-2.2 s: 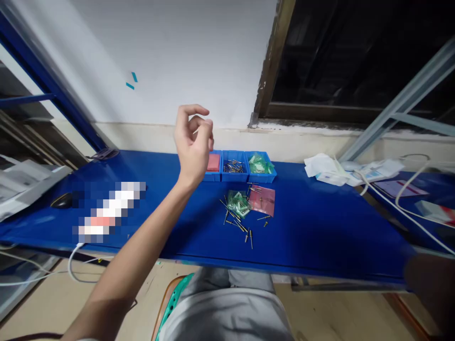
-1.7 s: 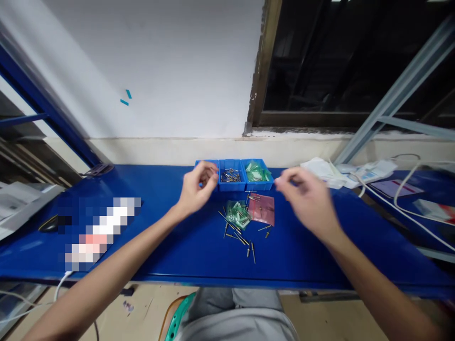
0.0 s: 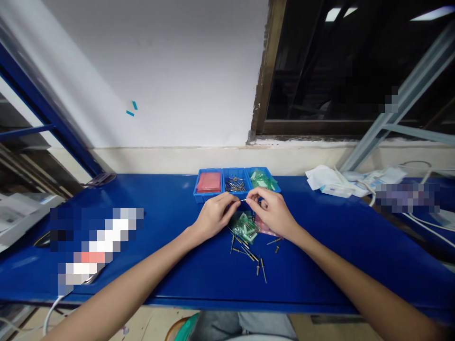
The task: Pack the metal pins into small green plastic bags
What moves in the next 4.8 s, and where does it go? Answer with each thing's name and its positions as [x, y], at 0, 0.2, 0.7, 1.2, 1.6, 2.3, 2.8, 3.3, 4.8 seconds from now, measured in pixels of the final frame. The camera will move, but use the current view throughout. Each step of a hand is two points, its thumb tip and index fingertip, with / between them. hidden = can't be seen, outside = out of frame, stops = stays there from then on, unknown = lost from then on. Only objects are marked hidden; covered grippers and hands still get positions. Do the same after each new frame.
metal pin: [242, 200] [241, 203] [242, 205] [239, 200] [241, 202] [244, 182] hidden hidden hidden
left hand: [239, 203]/[240, 205] [238, 202]/[240, 198] [240, 209]/[242, 207] [239, 203]/[242, 195] [238, 206]/[243, 205] [228, 194]/[230, 190] [224, 192]/[230, 191] [225, 192]/[231, 192] [254, 256]/[272, 248]
right hand: [248, 200]/[247, 202] [245, 205]/[246, 209] [244, 204]/[246, 213] [243, 208]/[244, 216] [245, 203]/[243, 210] [247, 185]/[248, 184] [253, 192]/[250, 192] [252, 191]/[250, 195] [255, 197]/[250, 200]

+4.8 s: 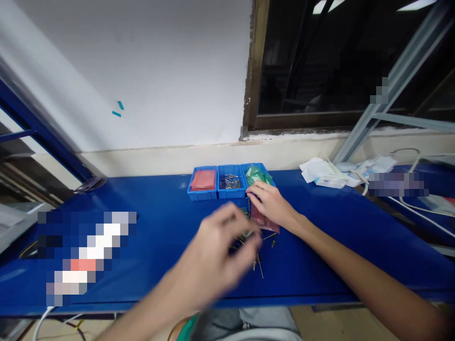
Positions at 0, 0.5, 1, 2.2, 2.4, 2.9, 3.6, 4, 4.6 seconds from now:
metal pin: hidden hidden hidden [239, 200] [237, 199] [237, 197] [236, 197] [236, 195] [231, 183]
right hand: [249, 193]/[245, 196] [252, 200]/[251, 205] [259, 203]/[255, 204] [241, 200]/[240, 198] [241, 199]/[242, 198] [241, 199]/[239, 199] [240, 199]/[238, 202] [236, 203]/[237, 204] [237, 181]/[235, 181]

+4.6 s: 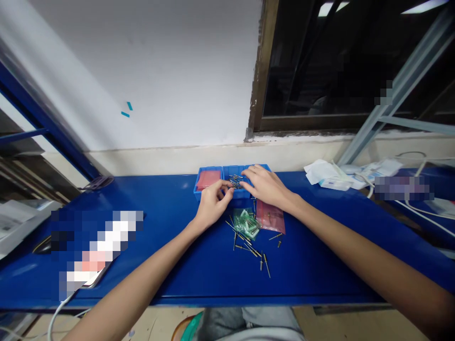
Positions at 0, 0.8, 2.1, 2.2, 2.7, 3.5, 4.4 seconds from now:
left hand: [234, 189]/[233, 187] [236, 202]/[241, 200] [243, 203]/[242, 204] [241, 199]/[241, 199] [241, 200]/[245, 197] [242, 198]/[243, 196] [244, 198]/[243, 198]
right hand: [244, 183]/[242, 182] [259, 208]/[256, 212] [249, 198]/[248, 204] [247, 199]/[246, 205] [243, 202]/[244, 210] [245, 202]/[245, 208] [245, 203]/[243, 205]

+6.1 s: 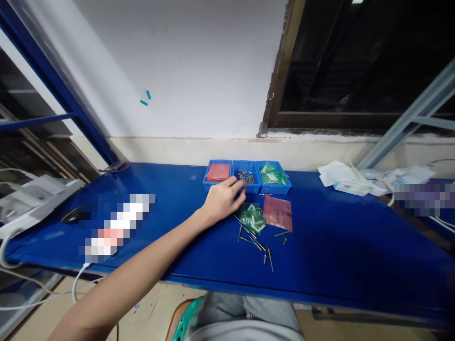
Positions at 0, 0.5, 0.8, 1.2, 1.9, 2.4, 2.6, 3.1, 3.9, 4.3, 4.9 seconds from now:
small green plastic bag: [252, 217] [252, 217] [252, 217] [252, 217] [252, 217] [252, 217] [252, 217] [252, 217] [252, 196] [254, 190] [253, 187]
left hand: [243, 190]/[244, 188] [243, 191]/[245, 189] [235, 184]/[236, 179] [232, 183]/[236, 181] [232, 182]/[238, 181] [233, 183]/[238, 183] [236, 187]/[240, 180] [251, 208]/[251, 204] [248, 190]/[249, 185] [247, 198]/[256, 187] [246, 189]/[250, 178]

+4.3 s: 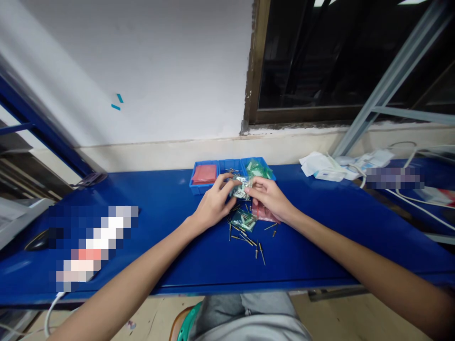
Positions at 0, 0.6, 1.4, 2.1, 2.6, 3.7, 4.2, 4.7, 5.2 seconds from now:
small green plastic bag: [240, 188] [239, 185] [245, 187] [247, 173] [255, 169] stops
left hand: [234, 196]/[242, 184] [233, 187]/[236, 176] [245, 201]/[243, 184] [240, 178]/[243, 168] [238, 162]/[247, 160] [233, 198]/[239, 196] [233, 198]/[239, 196] [214, 178]/[212, 174] [216, 177]/[213, 180]
right hand: [243, 188]/[248, 190] [250, 188]/[246, 179] [249, 185]/[255, 192] [253, 173]/[250, 168] [257, 162]/[252, 159] [263, 208]/[263, 207] [260, 206]/[255, 204] [254, 199]/[246, 199] [252, 200]/[244, 200]

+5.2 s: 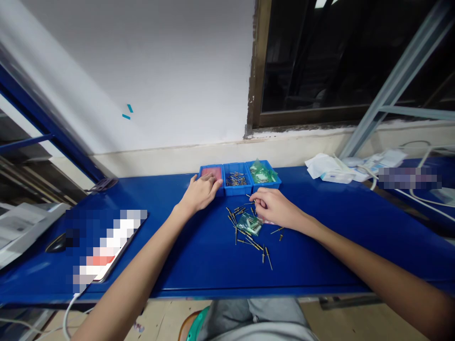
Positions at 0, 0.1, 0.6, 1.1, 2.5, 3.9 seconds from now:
left hand: [221, 182]/[218, 185] [219, 178]/[217, 182] [213, 176]/[217, 178] [244, 197]/[245, 199] [247, 194]/[247, 191] [247, 194]/[243, 194]
right hand: [258, 203]/[250, 204] [258, 204]/[250, 205] [250, 201]/[246, 199] [247, 195]/[250, 195] [246, 197]/[246, 200] [247, 194]/[244, 196]

